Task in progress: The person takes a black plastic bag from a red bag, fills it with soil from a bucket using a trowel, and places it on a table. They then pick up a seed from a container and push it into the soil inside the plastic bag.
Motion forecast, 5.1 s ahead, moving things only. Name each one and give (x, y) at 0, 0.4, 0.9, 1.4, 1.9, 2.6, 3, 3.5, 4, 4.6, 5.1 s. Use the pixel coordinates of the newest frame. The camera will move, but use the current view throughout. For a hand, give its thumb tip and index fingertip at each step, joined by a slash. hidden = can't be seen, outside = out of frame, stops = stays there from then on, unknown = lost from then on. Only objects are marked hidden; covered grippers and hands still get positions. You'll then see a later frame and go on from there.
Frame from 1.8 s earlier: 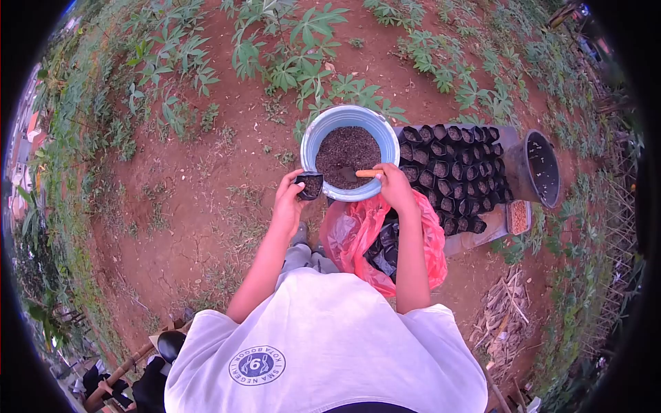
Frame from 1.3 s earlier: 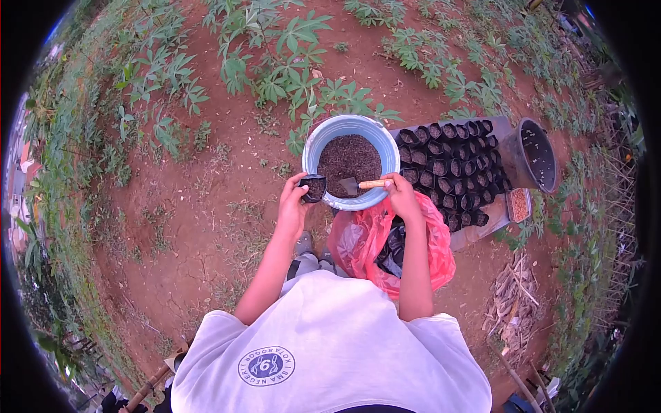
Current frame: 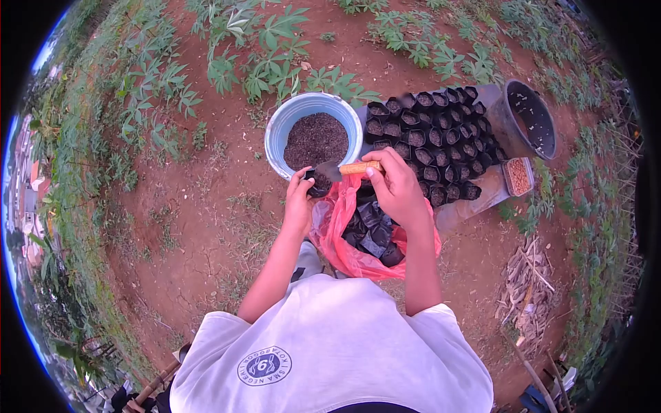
small trowel with wooden handle: (347, 169) (365, 195) (348, 156) (328, 168) stops
soil-filled black plastic planting bag: (319, 184) (333, 207) (307, 217) (305, 205) (356, 205) (455, 226) (470, 228) (476, 237) (490, 231) (504, 220) (503, 213)
left hand: (311, 180)/(313, 167) (325, 205)/(328, 191) (298, 221)/(296, 207) (295, 206)/(296, 191) (347, 207)/(346, 190) (451, 228)/(449, 210) (466, 225)/(468, 210) (469, 234)/(474, 221) (485, 231)/(489, 217) (502, 219)/(497, 208) (501, 209)/(499, 207)
right hand: (372, 169)/(370, 162) (401, 205)/(397, 195) (369, 162)/(366, 153) (349, 177)/(345, 165) (389, 214)/(386, 194) (472, 241)/(473, 234) (482, 244)/(486, 239) (491, 256)/(494, 248) (506, 237)/(509, 233) (518, 219)/(518, 215) (513, 208)/(512, 205)

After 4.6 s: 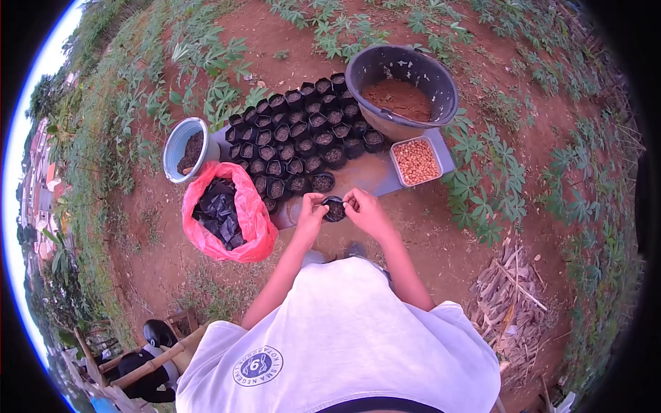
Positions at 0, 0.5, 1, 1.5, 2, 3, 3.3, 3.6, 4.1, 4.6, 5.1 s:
soil-filled black plastic planting bag: (334, 210) (331, 200) (322, 181) (341, 174) (356, 181) (361, 184) (351, 173) stops
left hand: (326, 207)/(322, 195) (321, 195)/(315, 193) (313, 180)/(309, 182) (332, 182)/(325, 184) (351, 187)/(345, 189) (354, 186)/(348, 189) (346, 181)/(342, 182) (339, 207)/(337, 208) (304, 224)/(301, 226) (219, 233)/(218, 229) (216, 241)/(216, 236)
right hand: (346, 206)/(348, 202) (342, 194)/(344, 191) (332, 184)/(343, 186) (350, 175)/(357, 176) (367, 179)/(371, 179) (368, 189)/(372, 188) (361, 184)/(359, 179) (362, 189)/(358, 184) (376, 208)/(372, 209) (269, 217)/(267, 214) (227, 239)/(219, 229)

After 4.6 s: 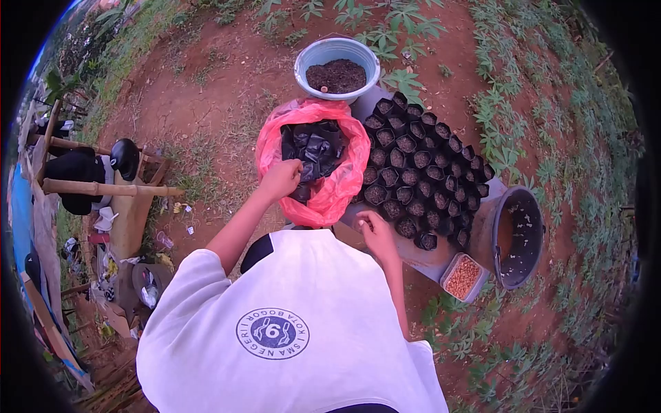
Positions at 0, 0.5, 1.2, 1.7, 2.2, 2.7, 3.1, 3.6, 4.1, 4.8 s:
empty black plastic planting bag: hidden (291, 174) (291, 170) (301, 174) (304, 170) (309, 170) (302, 170) (302, 165) (310, 162) (313, 169)
left hand: (296, 176)/(298, 171) (283, 175)/(287, 170) (279, 168)/(281, 163) (304, 167)/(294, 171) (297, 170)/(289, 169) (296, 174)/(289, 170) (287, 176)/(281, 173) (286, 170)/(281, 166) (300, 165)/(295, 161) (304, 148)/(308, 153)
right hand: (361, 222)/(360, 215) (292, 181)/(294, 165) (301, 173)/(301, 165) (305, 184)/(306, 174) (302, 180)/(309, 177) (313, 182)/(320, 184) (308, 185)/(314, 186) (306, 178)/(312, 181) (318, 173)/(322, 177) (331, 179)/(338, 178)

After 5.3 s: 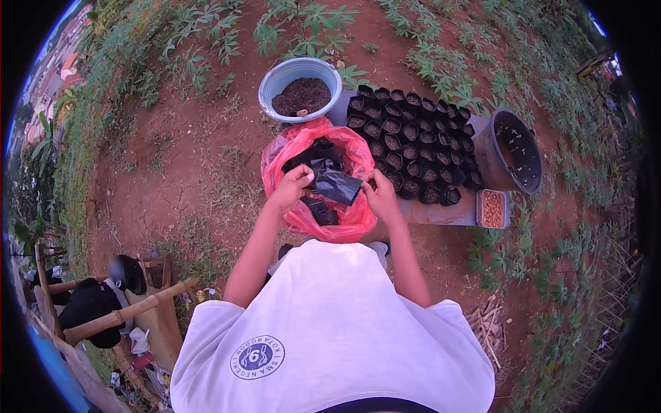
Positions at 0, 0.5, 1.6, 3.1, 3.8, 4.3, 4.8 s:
empty black plastic planting bag: (336, 186) (327, 177) (331, 172) (320, 181) (322, 184) (332, 175) (322, 177)
left hand: (313, 174)/(312, 176) (314, 171)/(312, 167) (326, 188)/(323, 185) (312, 184)/(308, 180) (316, 177)/(312, 175) (318, 165)/(313, 166) (295, 177)/(295, 178)
right hand: (362, 184)/(367, 183) (370, 189)/(371, 183) (362, 196)/(363, 188) (354, 193)/(353, 183) (348, 195)/(349, 176) (353, 188)/(351, 168) (351, 174)/(344, 157)

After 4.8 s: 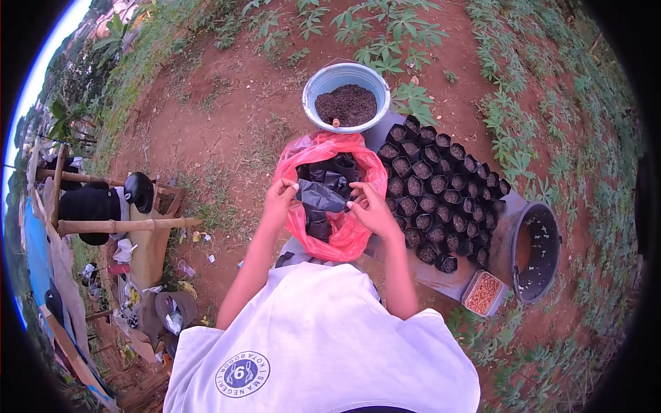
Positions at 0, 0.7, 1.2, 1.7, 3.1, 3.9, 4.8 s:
small trowel with wooden handle: (336, 122) (334, 124) (347, 126) (370, 149) (433, 333) (486, 290) (525, 288)
empty black plastic planting bag: (321, 196) (293, 184) (294, 163) (310, 167) (427, 311) (477, 269) (525, 286)
left hand: (296, 186)/(297, 187) (273, 174)/(273, 176) (275, 149)/(276, 151) (297, 150)/(297, 151) (431, 283)/(430, 286) (479, 243)/(476, 245) (528, 287)/(532, 275)
right hand: (349, 205)/(352, 186) (332, 131)/(331, 119) (347, 143)/(352, 126) (367, 165)/(378, 152) (428, 333)/(437, 329) (483, 286)/(487, 282) (526, 286)/(528, 285)

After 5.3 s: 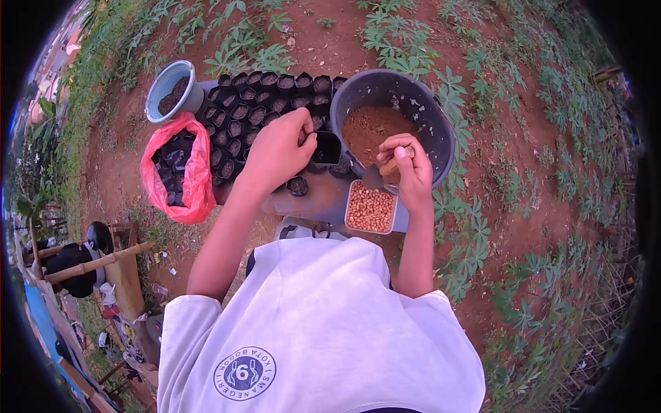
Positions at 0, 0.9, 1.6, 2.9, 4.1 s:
small trowel with wooden handle: (387, 168) (384, 143) stops
empty black plastic planting bag: (325, 149) (284, 161) (305, 160) (329, 164) (321, 165)
left hand: (311, 138)/(302, 133) (268, 151)/(261, 154) (287, 150)/(281, 153) (318, 151)/(314, 150) (301, 149)/(298, 150)
right hand: (395, 145)/(385, 145) (401, 140)/(401, 134) stops

